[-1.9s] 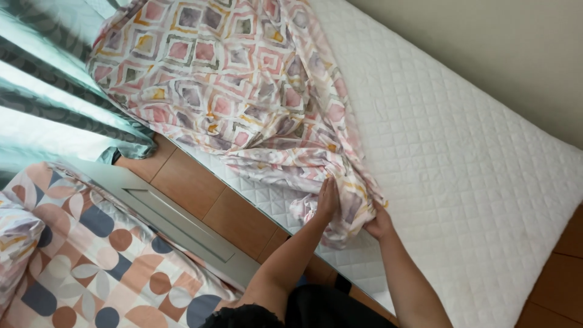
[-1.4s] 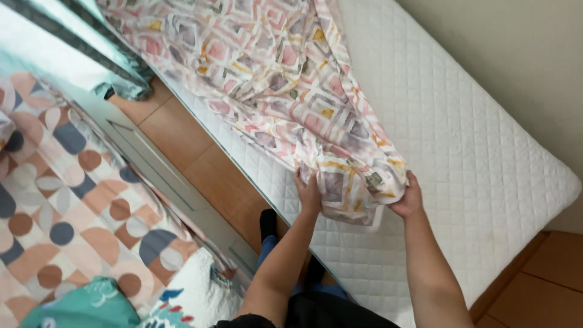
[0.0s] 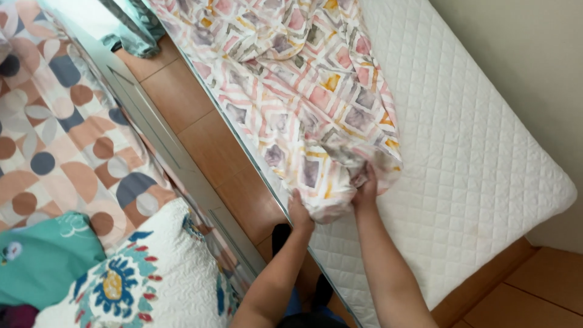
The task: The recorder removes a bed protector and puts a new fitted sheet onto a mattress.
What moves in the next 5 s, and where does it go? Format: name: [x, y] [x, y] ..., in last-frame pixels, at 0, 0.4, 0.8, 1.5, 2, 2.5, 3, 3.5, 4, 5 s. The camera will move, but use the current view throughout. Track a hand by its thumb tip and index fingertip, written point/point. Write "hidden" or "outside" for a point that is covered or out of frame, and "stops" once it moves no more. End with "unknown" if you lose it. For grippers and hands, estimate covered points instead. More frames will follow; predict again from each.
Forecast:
pink diamond-patterned fitted sheet: [291, 77] [286, 97] [306, 91] [309, 85] [298, 84] [293, 91] [302, 85] [329, 87] [355, 74] [374, 71]
left hand: [295, 189]/[299, 183] [281, 189]/[282, 189] [309, 179]/[300, 165] [388, 193]/[375, 179] [404, 202]/[393, 195] [400, 206]/[384, 206] [406, 208]/[380, 188] [422, 192]/[422, 183] [437, 177]/[430, 162] [475, 170]/[467, 162]
right hand: [368, 163]/[361, 158] [401, 178]/[410, 165] [373, 208]/[381, 201] [390, 213]/[388, 198] [391, 156]/[374, 161] [375, 153]/[376, 139] [392, 142]/[381, 139] [469, 133]/[445, 137] [495, 134]/[477, 132] [512, 135]/[499, 135]

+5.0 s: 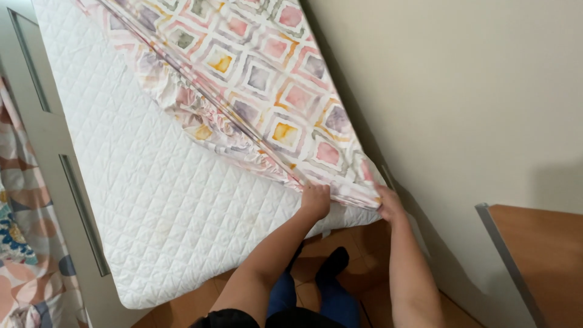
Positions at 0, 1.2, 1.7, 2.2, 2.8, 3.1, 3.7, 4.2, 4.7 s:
pink diamond-patterned fitted sheet: [241, 77] [261, 91] [265, 95] [263, 95] [257, 96] [267, 99] [281, 107] [277, 111] [285, 121]
left hand: [325, 201]/[324, 192] [334, 216]/[348, 208] [335, 235]/[345, 231] [318, 245]/[329, 230] [303, 260]/[308, 253] [296, 246]/[305, 229] [306, 227]/[315, 223] [303, 238]/[309, 237] [280, 241]/[282, 236]
right hand: [382, 181]/[376, 179] [382, 192]/[378, 184] [380, 207]/[378, 204] [363, 213]/[366, 205] [343, 224]/[344, 215] [334, 229]/[347, 232] [320, 249]/[329, 238] [326, 246]/[325, 238] [308, 256]/[312, 244]

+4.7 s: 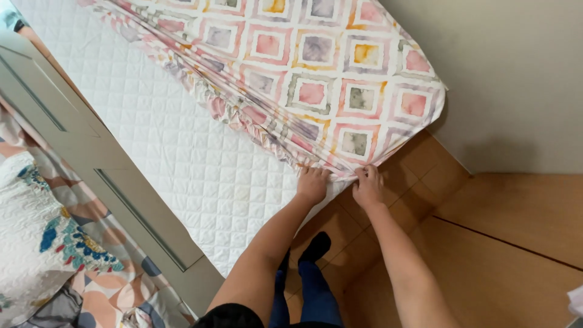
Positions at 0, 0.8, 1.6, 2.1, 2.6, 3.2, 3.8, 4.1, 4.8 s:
pink diamond-patterned fitted sheet: [291, 64] [268, 102] [247, 136] [222, 159] [213, 173] [231, 161] [229, 148] [202, 146] [180, 94]
left hand: [326, 180]/[325, 175] [285, 230]/[280, 220] [214, 255]/[215, 259] [192, 295]/[194, 293] [165, 293]/[169, 287] [186, 259]/[179, 244] [170, 261]/[176, 252] [138, 251]/[142, 250] [124, 179]/[129, 179]
right hand: [356, 184]/[356, 170] [318, 228]/[315, 220] [274, 267]/[265, 254] [233, 292]/[226, 279] [195, 308]/[190, 287] [208, 296]/[204, 281] [200, 304]/[201, 293] [158, 286]/[165, 283] [126, 167]/[131, 165]

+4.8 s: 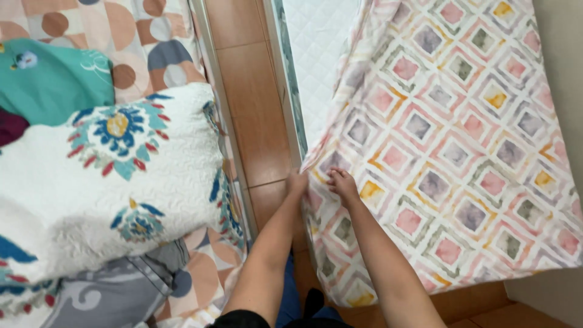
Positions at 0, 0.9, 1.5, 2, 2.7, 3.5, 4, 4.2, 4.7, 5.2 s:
pink diamond-patterned fitted sheet: [446, 150] [414, 47] outside outside outside outside outside outside outside outside
white quilted mattress protector: [319, 50] [319, 50] [319, 50] [319, 50] [319, 50] outside outside outside outside outside
left hand: [306, 171]/[302, 169] [297, 100]/[297, 98] [292, 7]/[284, 5] outside outside outside outside outside outside outside
right hand: [334, 170]/[332, 167] [301, 60]/[301, 63] [293, 3]/[291, 9] [294, 10]/[291, 11] outside outside outside outside outside outside

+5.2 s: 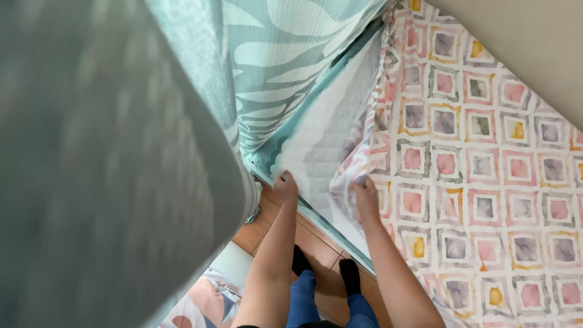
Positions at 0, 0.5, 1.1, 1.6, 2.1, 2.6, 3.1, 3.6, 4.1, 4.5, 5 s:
pink diamond-patterned fitted sheet: [469, 182] [459, 184] [450, 183] [432, 212] [425, 221] [414, 212] [420, 217] [423, 223] [434, 209] [430, 211] [435, 222]
white quilted mattress protector: [328, 137] [322, 128] [432, 74] stops
left hand: [287, 171]/[287, 176] [285, 165]/[286, 172] [328, 150]/[325, 154] [337, 152]/[332, 148] [313, 190]/[316, 176] [289, 142]/[286, 142] [290, 135]/[289, 135] [302, 137]/[303, 133] [301, 127]/[298, 125] [306, 120]/[301, 121] [308, 111]/[300, 112]
right hand: [354, 184]/[355, 173] [314, 196]/[331, 177] [292, 194]/[302, 175] [293, 179]/[303, 162] [288, 181]/[295, 169] [294, 189]/[293, 179] [307, 209]/[305, 208] [303, 218]/[305, 208] [331, 167]/[325, 172] [367, 141]/[363, 148] [375, 129]/[386, 114]

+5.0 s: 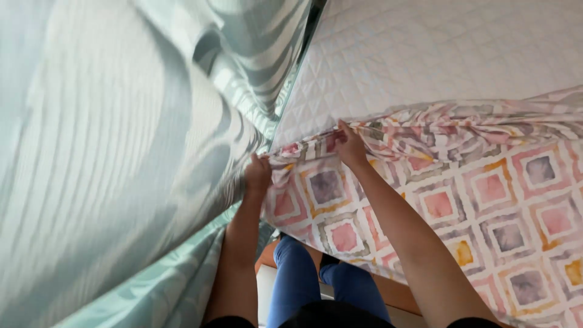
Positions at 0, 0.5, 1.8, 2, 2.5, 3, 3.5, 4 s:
pink diamond-patterned fitted sheet: [455, 205] [466, 200] [423, 175] [429, 150] [414, 123] [406, 114] [402, 92] [382, 85]
left hand: [266, 154]/[259, 158] [295, 165]/[288, 154] [287, 70]/[292, 70] [308, 57]/[320, 62] outside outside outside outside
right hand: [338, 140]/[340, 120] [352, 114]/[351, 108] [418, 51]/[419, 49] outside outside outside outside outside

